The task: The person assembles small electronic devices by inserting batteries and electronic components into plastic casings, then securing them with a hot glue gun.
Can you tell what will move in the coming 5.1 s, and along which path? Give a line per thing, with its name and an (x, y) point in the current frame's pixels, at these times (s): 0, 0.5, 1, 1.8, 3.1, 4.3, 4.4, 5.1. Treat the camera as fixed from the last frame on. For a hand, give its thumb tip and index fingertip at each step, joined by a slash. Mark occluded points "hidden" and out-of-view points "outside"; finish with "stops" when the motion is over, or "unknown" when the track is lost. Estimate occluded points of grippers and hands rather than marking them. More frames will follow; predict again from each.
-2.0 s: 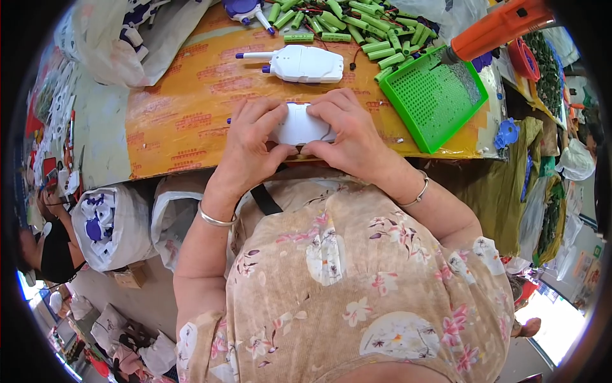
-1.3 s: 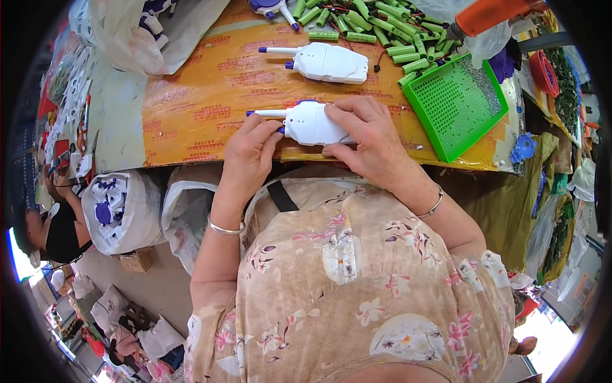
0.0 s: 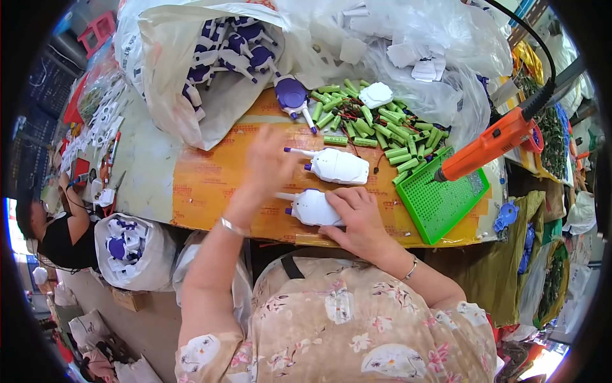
white and purple toy walkie-talkie: (318, 208) (302, 183) stops
white and purple toy walkie-talkie: (291, 94) (287, 94) (317, 203) (342, 216) (334, 218) (339, 210) (338, 210) (331, 214)
left hand: (300, 157)/(291, 137) (295, 103)/(284, 80) (274, 192)/(320, 176) (296, 233)/(302, 228) (275, 219)/(270, 210) (352, 218)/(355, 225) (349, 216)/(353, 222) (329, 232)/(335, 220)
right hand: (325, 231)/(327, 195) (308, 207)/(311, 171) (350, 194)/(346, 170) (368, 215)/(361, 201) (400, 141)/(399, 121) (364, 229)/(360, 216) (363, 227)/(360, 215) (359, 223)/(354, 218)

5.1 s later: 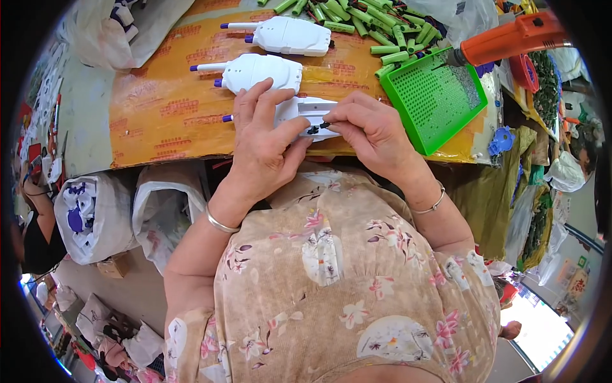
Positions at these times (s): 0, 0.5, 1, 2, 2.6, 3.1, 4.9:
left hand: (297, 139)/(304, 123) (310, 142)/(309, 132) unknown
right hand: (336, 125)/(330, 119) (335, 129)/(336, 126) (339, 133)/(340, 133) (343, 138)/(341, 134) (342, 122)/(339, 118) (346, 129)/(339, 124) (339, 131)/(337, 127)

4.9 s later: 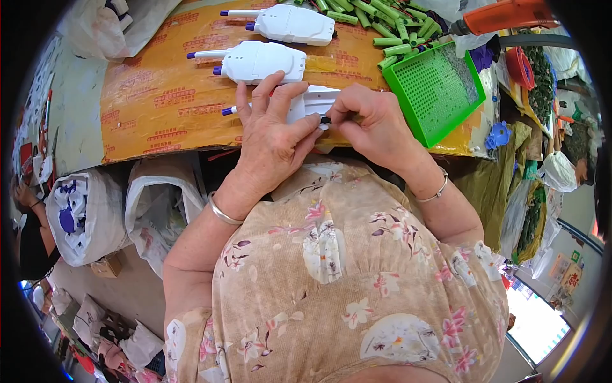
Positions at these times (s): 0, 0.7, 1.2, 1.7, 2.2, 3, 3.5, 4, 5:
green battery with wire connector: hidden hidden hidden hidden hidden (359, 113) (344, 92) (336, 75) (317, 94)
left hand: (314, 133)/(313, 126) (313, 133)/(313, 126) (313, 133)/(314, 126) (309, 131)/(313, 121) (308, 132)/(310, 123) (304, 132)/(309, 111) (301, 132)/(307, 90) (300, 131)/(306, 89) (304, 99)/(312, 88)
right hand: (341, 122)/(339, 118) (342, 125)/(341, 111) (334, 123)/(337, 121) (331, 122)/(331, 121) (335, 121)/(335, 114) (359, 124)/(355, 102) (340, 105)/(346, 97) (342, 102)/(337, 82) (339, 100)/(338, 88)

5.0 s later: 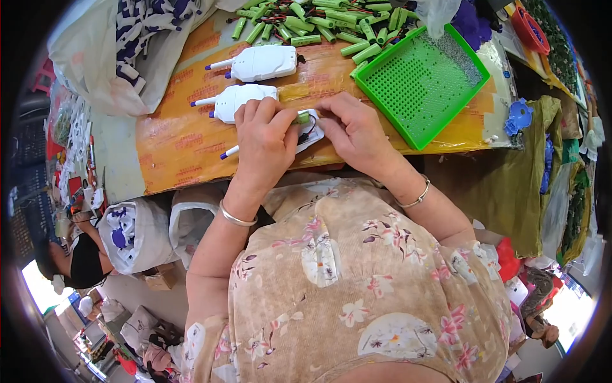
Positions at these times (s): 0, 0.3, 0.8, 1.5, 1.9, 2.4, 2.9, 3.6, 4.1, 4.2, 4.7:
left hand: (293, 124)/(295, 114) (285, 125)/(285, 125) (280, 127)/(288, 127) (294, 149)/(307, 121) (299, 150)/(308, 122) (300, 152)/(305, 126) (291, 148)/(291, 127) (298, 151)/(300, 129) (298, 148)/(298, 126) (297, 147)/(298, 125) (296, 147)/(303, 120)
right hand: (323, 119)/(320, 108) (317, 133)/(312, 120) (320, 131)/(308, 120) (322, 143)/(316, 127) (325, 147)/(319, 133) (320, 138)/(315, 130) (317, 136)/(318, 132) outside outside outside outside

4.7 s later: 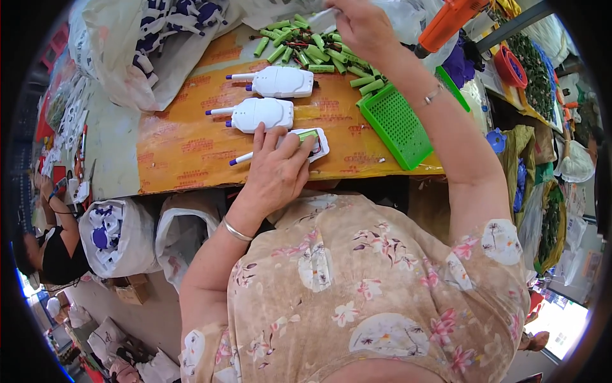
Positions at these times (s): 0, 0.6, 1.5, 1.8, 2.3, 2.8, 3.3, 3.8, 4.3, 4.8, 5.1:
white and purple toy walkie-talkie: (297, 146) (297, 145) (292, 148) (292, 150) (299, 154) (295, 167) (300, 159) (300, 165) (308, 156) stops
white plastic battery cover: (323, 18) (321, 137) (304, 146) (303, 149) (312, 152) (309, 171) (309, 163) (308, 167) (321, 155) stops
orange electric screwdriver: (449, 21) (449, 21) (449, 21) (449, 21) (449, 21) (449, 21) (449, 21) (449, 21) (449, 21) (449, 21) (432, 17)
left hand: (300, 164)/(310, 140) (301, 164)/(305, 150) (287, 171)/(278, 141) (288, 172)/(282, 144) (298, 174)/(286, 136) (292, 181)/(278, 150) (253, 170)/(241, 146) (259, 176)/(264, 172) (279, 178)/(275, 168) (301, 175)/(307, 152) (302, 170)/(308, 146)
right hand: (338, 19)/(323, 6) (336, 150)/(321, 132) (323, 159)/(309, 142) (321, 161)/(304, 143) (320, 156)/(319, 127) (318, 181)/(319, 160) (322, 169)/(321, 154) (327, 168)/(320, 151) (330, 155)/(327, 148) (429, 71)/(459, 54) (429, 32)/(422, 9)

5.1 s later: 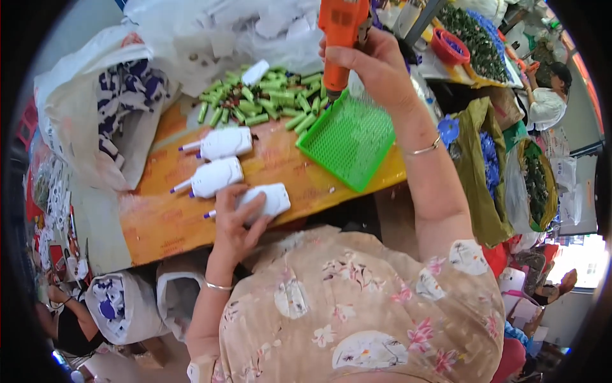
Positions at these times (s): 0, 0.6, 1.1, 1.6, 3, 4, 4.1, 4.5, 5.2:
white and purple toy walkie-talkie: (216, 177) (216, 177) (216, 177) (216, 177) (216, 177) (216, 174) (222, 174) (272, 181) (273, 181)
white and purple toy walkie-talkie: (262, 202) (269, 195) (270, 195) (270, 195) (262, 198) (221, 216) stops
white plastic battery cover: (274, 199) (277, 194) (277, 195) (277, 194) (284, 192) (239, 215) (239, 215) hidden hidden
orange electric screwdriver: (341, 34) (377, 96) (397, 94) (400, 94) (321, 126) (387, 117) (401, 116) (402, 101) (403, 104)
left hand: (264, 217)/(262, 195) (268, 214)/(266, 190) (266, 215)/(265, 191) (266, 215)/(265, 190) (276, 211)/(273, 188) (223, 185)/(210, 168) (230, 182)/(216, 163) (275, 194)/(270, 174) (275, 195)/(272, 175)
right hand: (330, 56)/(320, 34) (349, 107)/(353, 101) (363, 99)/(367, 99) (365, 103)/(369, 101) (270, 164)/(285, 147) (365, 130)/(364, 112) (368, 126)/(373, 113) (367, 110)/(371, 106) (368, 111)/(374, 105)

